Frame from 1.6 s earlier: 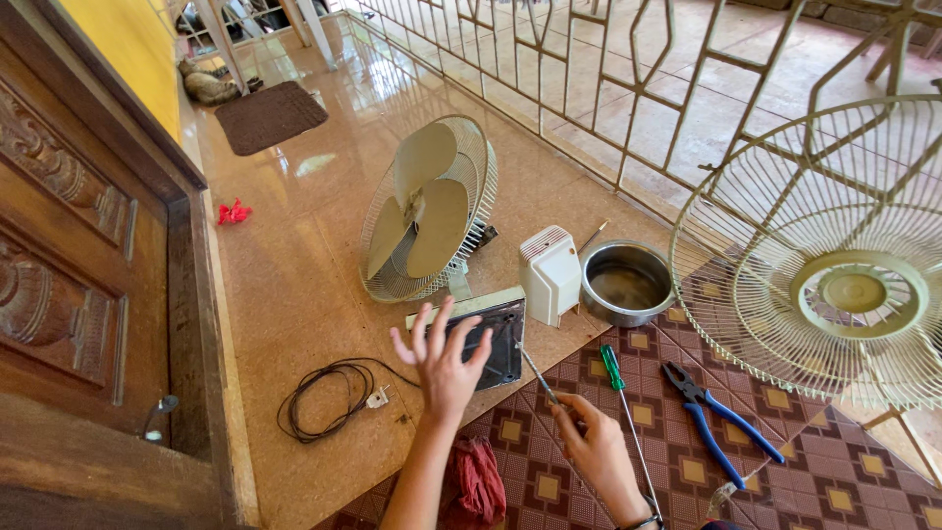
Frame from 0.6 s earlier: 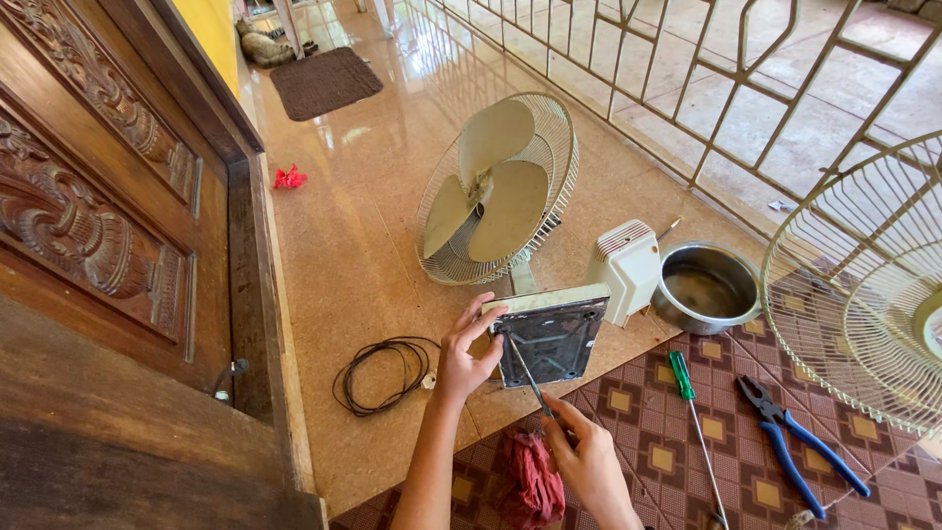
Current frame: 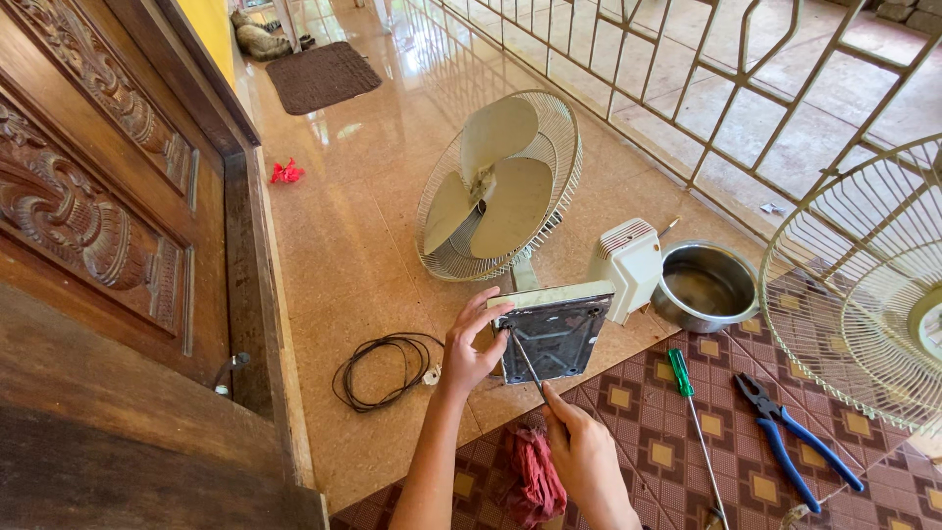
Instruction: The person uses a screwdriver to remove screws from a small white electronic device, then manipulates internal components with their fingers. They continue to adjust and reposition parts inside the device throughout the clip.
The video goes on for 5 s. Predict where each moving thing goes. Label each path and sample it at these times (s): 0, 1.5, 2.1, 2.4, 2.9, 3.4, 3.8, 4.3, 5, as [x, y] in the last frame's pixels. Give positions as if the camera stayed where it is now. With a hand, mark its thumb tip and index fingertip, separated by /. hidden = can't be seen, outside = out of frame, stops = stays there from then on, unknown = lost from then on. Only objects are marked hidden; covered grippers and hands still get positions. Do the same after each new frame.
long screwdriver with dark brown handle: [545, 395] [535, 404] [532, 400] [536, 418] [536, 408] [530, 413] [530, 418] [531, 418] [545, 406]
left hand: [505, 334]/[510, 305] [526, 351]/[529, 354] [527, 348]/[528, 354] [524, 340]/[529, 350] [526, 341]/[532, 352] [524, 331]/[534, 349] [521, 329]/[534, 348] [521, 326]/[537, 347] [527, 331]/[538, 351]
right hand: [547, 415]/[547, 385] [529, 411]/[529, 381] [529, 407]/[528, 391] [536, 407]/[525, 396] [535, 420]/[528, 420] [539, 412]/[517, 428] [522, 417]/[516, 434] [540, 417]/[523, 432] [541, 405]/[541, 406]

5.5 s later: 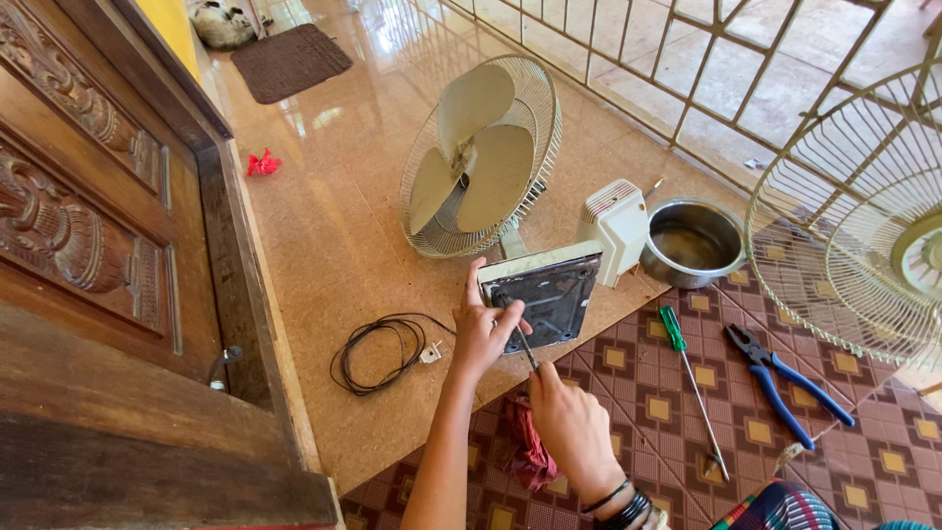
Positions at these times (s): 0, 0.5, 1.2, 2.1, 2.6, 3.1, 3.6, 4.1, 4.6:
right hand: [535, 375]/[534, 381] [543, 366]/[521, 396] [540, 387]/[549, 390] [545, 384]/[523, 393] [545, 376]/[535, 399] stops

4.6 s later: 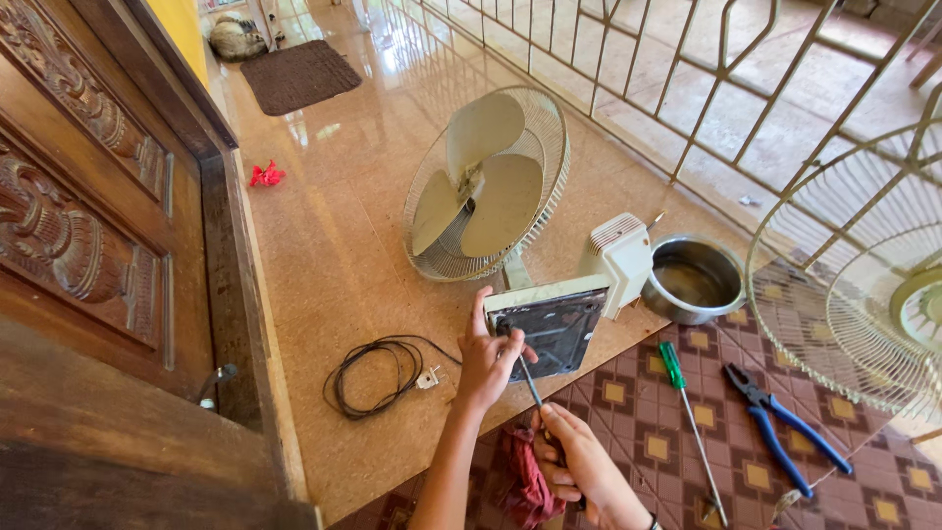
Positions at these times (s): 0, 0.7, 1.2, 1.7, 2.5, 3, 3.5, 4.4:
left hand: [518, 335]/[530, 359] [520, 327]/[537, 341] [517, 325]/[534, 343] [520, 325]/[534, 345] [526, 323]/[532, 348] [530, 329]/[532, 352] [534, 331]/[531, 354] [517, 326]/[531, 346]
right hand: [549, 410]/[538, 430] [539, 413]/[524, 420] [531, 412]/[521, 425] [567, 397]/[538, 411] [554, 399]/[549, 407] [546, 401]/[545, 408] [549, 400]/[536, 413] [556, 400]/[563, 402]

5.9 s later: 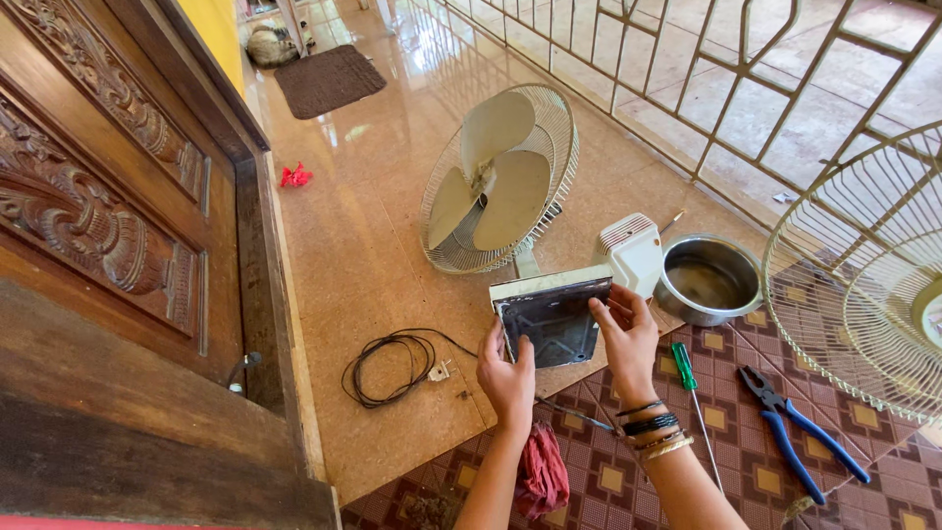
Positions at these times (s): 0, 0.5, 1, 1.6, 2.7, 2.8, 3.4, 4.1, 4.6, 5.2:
left hand: [522, 338]/[498, 317] [526, 332]/[498, 321] [573, 325]/[555, 294] [591, 308]/[580, 292] [594, 308]/[573, 291] [595, 307]/[571, 293] [588, 297]/[573, 285] [578, 304]/[571, 287] [578, 308]/[564, 267] [581, 306]/[573, 275]
right hand: [594, 302]/[609, 287] [589, 317]/[619, 290] [594, 318]/[611, 298] [595, 319]/[610, 302] [592, 320]/[605, 301] [591, 321]/[606, 301] [589, 314]/[607, 293] stops

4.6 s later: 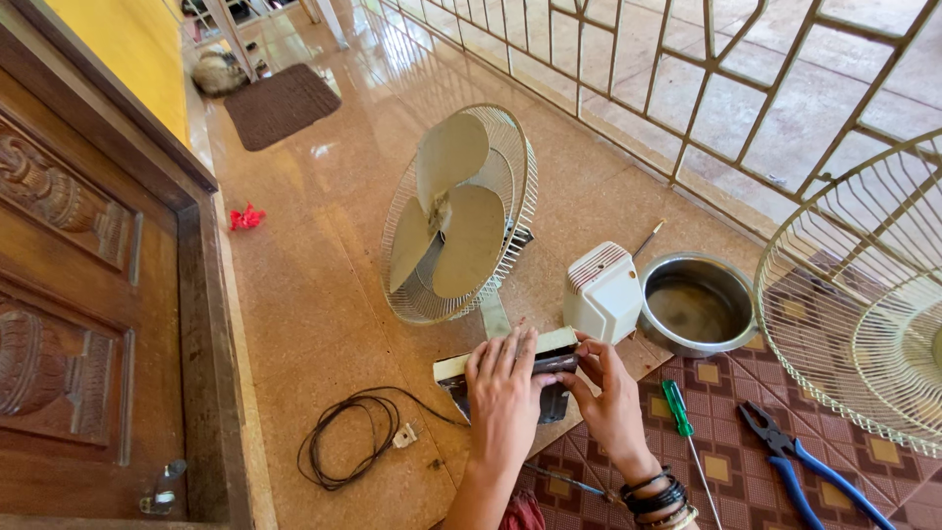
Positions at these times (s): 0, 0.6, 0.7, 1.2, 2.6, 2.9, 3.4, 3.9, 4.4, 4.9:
left hand: [547, 374]/[527, 328] [549, 375]/[536, 338] [549, 375]/[540, 343] [544, 379]/[542, 361] [542, 381]/[542, 359] [543, 382]/[538, 359] [541, 380]/[545, 363] [543, 377]/[541, 363] [545, 368]/[530, 356] [561, 383]/[521, 328]

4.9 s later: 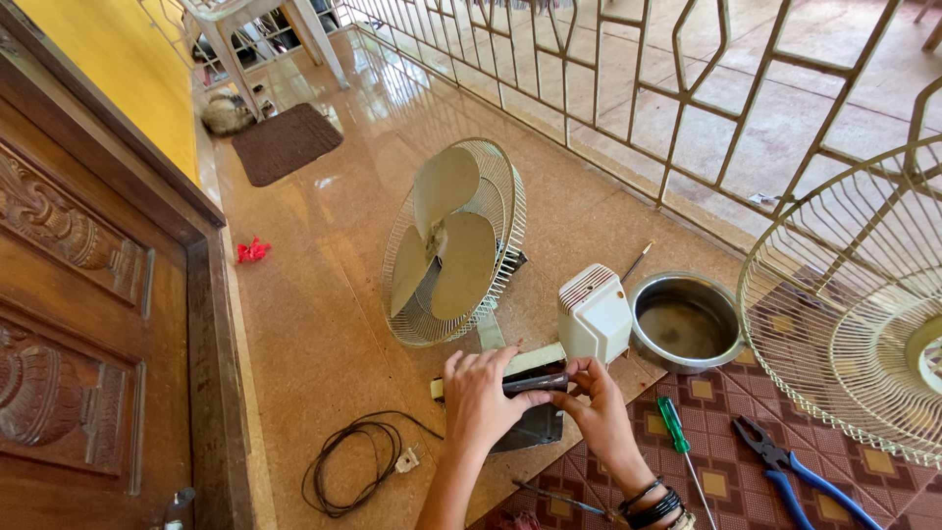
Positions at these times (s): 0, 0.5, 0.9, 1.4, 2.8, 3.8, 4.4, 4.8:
right hand: [550, 396]/[568, 376] [551, 391]/[563, 370] [549, 392]/[566, 371] [552, 389]/[565, 370] [554, 388]/[571, 364] [557, 386]/[555, 343] [561, 386]/[584, 361] [559, 389]/[587, 388]

